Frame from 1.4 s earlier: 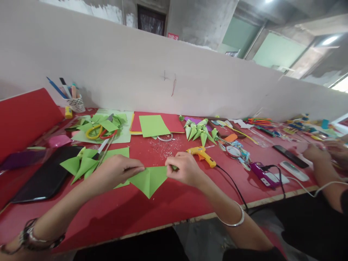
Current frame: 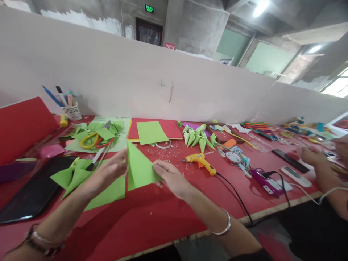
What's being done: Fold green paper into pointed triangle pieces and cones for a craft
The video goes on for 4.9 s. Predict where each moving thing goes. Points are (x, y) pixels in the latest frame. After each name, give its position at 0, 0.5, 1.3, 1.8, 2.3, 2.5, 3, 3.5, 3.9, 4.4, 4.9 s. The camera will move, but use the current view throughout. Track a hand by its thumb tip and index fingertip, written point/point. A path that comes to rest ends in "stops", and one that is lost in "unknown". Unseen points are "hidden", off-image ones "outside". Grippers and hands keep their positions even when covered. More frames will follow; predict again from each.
folded green paper triangle: (139, 170) (139, 175) (142, 168) (148, 160) (148, 163) (147, 159) (150, 161) (152, 162) (152, 163) (152, 166) (156, 171)
left hand: (119, 160)/(134, 149) (138, 169)/(148, 161) (137, 161)/(137, 165) (140, 168)/(146, 168) (147, 172)/(142, 182) (145, 166)/(142, 177) (149, 169)/(147, 180) (150, 172)/(142, 184) (149, 174)/(149, 176) (148, 175)/(145, 180) (148, 176)/(145, 181)
right hand: (154, 165)/(154, 172) (146, 189)/(147, 163) (160, 176)/(154, 157) (159, 167)/(155, 170) (158, 169)/(156, 172) (157, 168)/(161, 158) (154, 170)/(152, 168) (154, 172)/(156, 177) (153, 173)/(153, 174) (151, 175)/(150, 171) (151, 175)/(154, 176)

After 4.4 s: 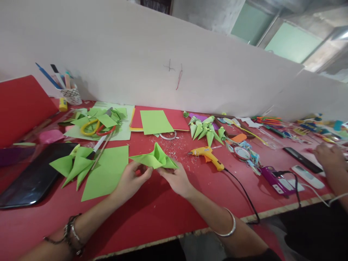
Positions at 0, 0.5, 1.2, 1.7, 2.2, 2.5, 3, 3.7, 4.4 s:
folded green paper triangle: (156, 159) (161, 164) (160, 160) (155, 155) (154, 162) (153, 162) (153, 166) (157, 166) (157, 170)
left hand: (152, 168)/(149, 173) (152, 169)/(149, 174) (153, 165)/(149, 169) (150, 162)/(148, 164) (155, 166)/(155, 166) (154, 168)/(155, 164) (155, 169)/(154, 168) (156, 167)/(150, 181) (153, 167)/(147, 181)
right hand: (156, 168)/(154, 164) (156, 169)/(159, 169) (159, 169)/(165, 159) (161, 165)/(160, 160) (159, 167)/(160, 174) (158, 167)/(160, 173) (160, 166)/(161, 164) (161, 163)/(163, 164) (158, 164)/(158, 173)

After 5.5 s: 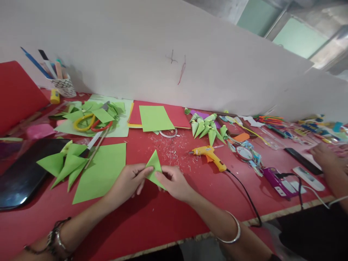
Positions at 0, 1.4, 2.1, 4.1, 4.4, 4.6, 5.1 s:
folded green paper triangle: (155, 170) (146, 171) (155, 164) (149, 177) (150, 173) stops
right hand: (155, 173)/(160, 183) (152, 176)/(153, 187) (158, 171)/(158, 170) (156, 178)/(154, 174) (160, 172)/(158, 173) (161, 170)/(161, 170) (159, 172)/(160, 166)

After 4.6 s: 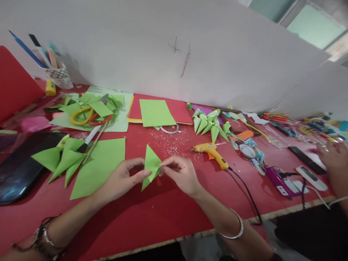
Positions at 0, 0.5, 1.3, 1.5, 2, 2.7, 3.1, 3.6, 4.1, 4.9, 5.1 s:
folded green paper triangle: (151, 167) (150, 168) (146, 180) (146, 180) (152, 173) (151, 179) (151, 177) (145, 181) (144, 181) (148, 175) (148, 173)
left hand: (149, 170)/(147, 177) (152, 167)/(143, 180) (154, 175)/(150, 185) (154, 175)/(152, 185) (154, 172)/(143, 189) (153, 170)/(147, 182) (151, 166)/(143, 178) (150, 166)/(135, 181) (151, 168)/(138, 182) (144, 169)/(150, 190) (158, 180)/(142, 196)
right hand: (162, 167)/(161, 168) (159, 169)/(161, 163) (155, 176)/(160, 189) (156, 176)/(160, 190) (159, 173)/(165, 186) (152, 181)/(159, 195) (148, 190)/(156, 199) (161, 174)/(154, 170) (155, 183)/(153, 182) (156, 174)/(158, 179) (156, 173)/(157, 173)

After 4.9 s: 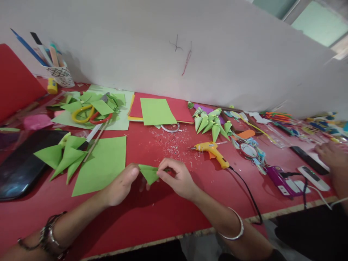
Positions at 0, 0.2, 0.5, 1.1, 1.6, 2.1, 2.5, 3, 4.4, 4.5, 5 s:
folded green paper triangle: (149, 173) (148, 171) (148, 170) (151, 169) (147, 164) (149, 168) (155, 169) (152, 173) (152, 178) (148, 186) (150, 176)
left hand: (145, 167)/(151, 188) (159, 178)/(143, 194) (159, 177)/(149, 195) (159, 176)/(150, 191) (157, 170)/(145, 192) (152, 167)/(150, 171) (153, 168)/(153, 174) (152, 169)/(146, 179) (154, 170)/(147, 181) (155, 170)/(148, 180) (155, 166)/(147, 176)
right hand: (157, 172)/(159, 177) (157, 171)/(158, 171) (157, 170)/(157, 169) (158, 167)/(154, 167) (157, 168)/(155, 171) (157, 168)/(158, 174) (161, 161)/(164, 173) (155, 164)/(164, 175) (153, 172)/(164, 183) (150, 178)/(163, 188) (153, 169)/(160, 179)

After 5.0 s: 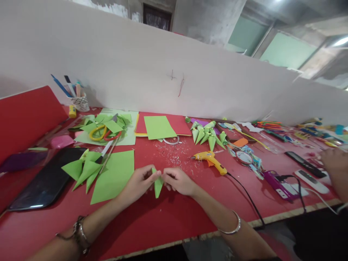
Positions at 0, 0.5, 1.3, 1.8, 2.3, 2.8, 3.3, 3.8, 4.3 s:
folded green paper triangle: (158, 183) (162, 171) (163, 178) (163, 157) (157, 150) (153, 146) stops
square green paper sheet: (114, 175) (114, 175) (114, 175) (114, 175) (114, 175) (112, 178) (147, 148) (161, 156) (162, 191)
left hand: (162, 172)/(156, 182) (162, 172)/(158, 185) (161, 178)/(150, 191) (161, 178)/(160, 190) (163, 196)/(164, 205) (165, 200)/(167, 207) (161, 178)/(158, 188) (145, 157)/(147, 155) (156, 166)/(154, 164)
right hand: (160, 175)/(167, 184) (163, 169)/(163, 179) (169, 161)/(174, 172) (168, 145)/(163, 148) (138, 150)/(137, 145) (121, 164)/(119, 152) (162, 137)/(159, 134) (177, 164)/(175, 145) (173, 176)/(166, 177)

